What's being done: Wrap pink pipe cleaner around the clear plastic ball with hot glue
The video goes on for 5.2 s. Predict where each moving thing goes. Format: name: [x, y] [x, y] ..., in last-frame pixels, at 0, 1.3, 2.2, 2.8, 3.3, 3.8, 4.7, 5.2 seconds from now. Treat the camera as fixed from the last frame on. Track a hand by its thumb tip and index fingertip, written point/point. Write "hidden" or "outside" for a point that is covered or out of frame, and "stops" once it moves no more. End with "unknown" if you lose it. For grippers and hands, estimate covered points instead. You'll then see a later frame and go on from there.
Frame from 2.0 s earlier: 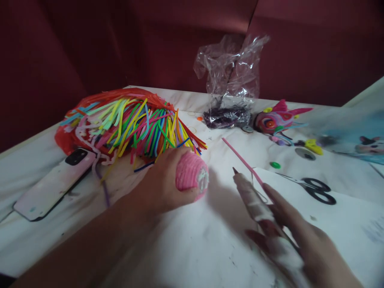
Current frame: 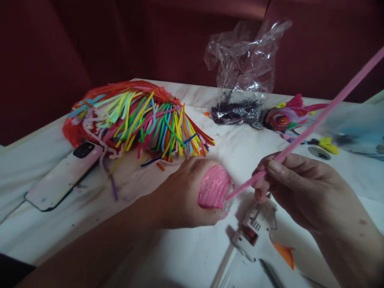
long pink pipe cleaner: [309, 130] [317, 122] [322, 127] [315, 130] [325, 119] [325, 142] [325, 169] [330, 183]
left hand: [221, 212]/[224, 172] [224, 214]/[230, 176] [223, 215]/[233, 179] [224, 215]/[230, 179] [222, 213]/[228, 175] [225, 215]/[230, 176] [230, 214]/[230, 177] [226, 211]/[231, 176]
right hand: [264, 165]/[259, 172] [257, 171]/[252, 180] [255, 178]/[250, 183] [243, 192]/[246, 195] [240, 194]/[243, 195] [237, 202]/[237, 205] [238, 202]/[236, 209] [236, 201]/[238, 211]

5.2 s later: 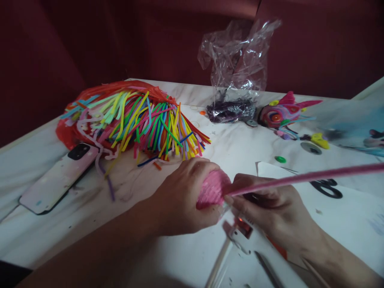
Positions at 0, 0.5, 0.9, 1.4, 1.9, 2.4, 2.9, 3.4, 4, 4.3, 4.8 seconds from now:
long pink pipe cleaner: [312, 176] [317, 165] [319, 101] [309, 90] [268, 105] [255, 97] [262, 97] [281, 95] [319, 97] [316, 103] [332, 126]
white hot glue gun: [245, 230] [245, 230] [245, 230] [245, 230] [245, 230] [253, 222] [367, 200] [307, 202] [314, 209] [316, 211] [324, 209]
left hand: [218, 206]/[222, 173] [216, 202]/[225, 177] [214, 199]/[224, 166] [210, 201]/[223, 167] [209, 195]/[212, 161] [210, 190]/[208, 160] [209, 193]/[209, 160] [208, 198]/[210, 158] [209, 205]/[210, 161] [210, 209]/[215, 167] [208, 213]/[218, 171]
right hand: [227, 197]/[229, 206] [227, 195]/[229, 205] [245, 178]/[241, 182] [245, 181]/[237, 174] [261, 190]/[248, 178] [271, 258]/[259, 220] outside/[374, 232] [339, 202]/[308, 216] [346, 215]/[292, 210] [349, 217]/[300, 222] [359, 223]/[305, 229]

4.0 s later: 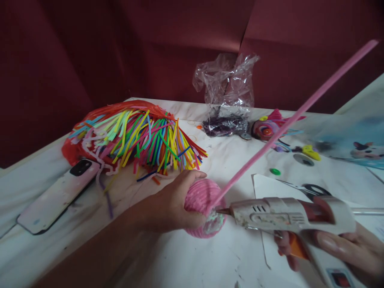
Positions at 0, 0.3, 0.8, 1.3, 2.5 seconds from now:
ball wrapped in pink pipe cleaners: [204, 208] [205, 209] [205, 211] [206, 214] [212, 217]
long pink pipe cleaner: [284, 129] [282, 133] [296, 152] [303, 153] [312, 187]
left hand: [204, 221]/[205, 178] [205, 225]/[209, 184] [203, 229]/[212, 188] [203, 232]/[212, 189] [209, 238]/[221, 194]
right hand: [312, 228]/[279, 225] [314, 230]/[285, 237] [319, 234]/[288, 243] [316, 237]/[288, 232] [318, 242]/[291, 241]

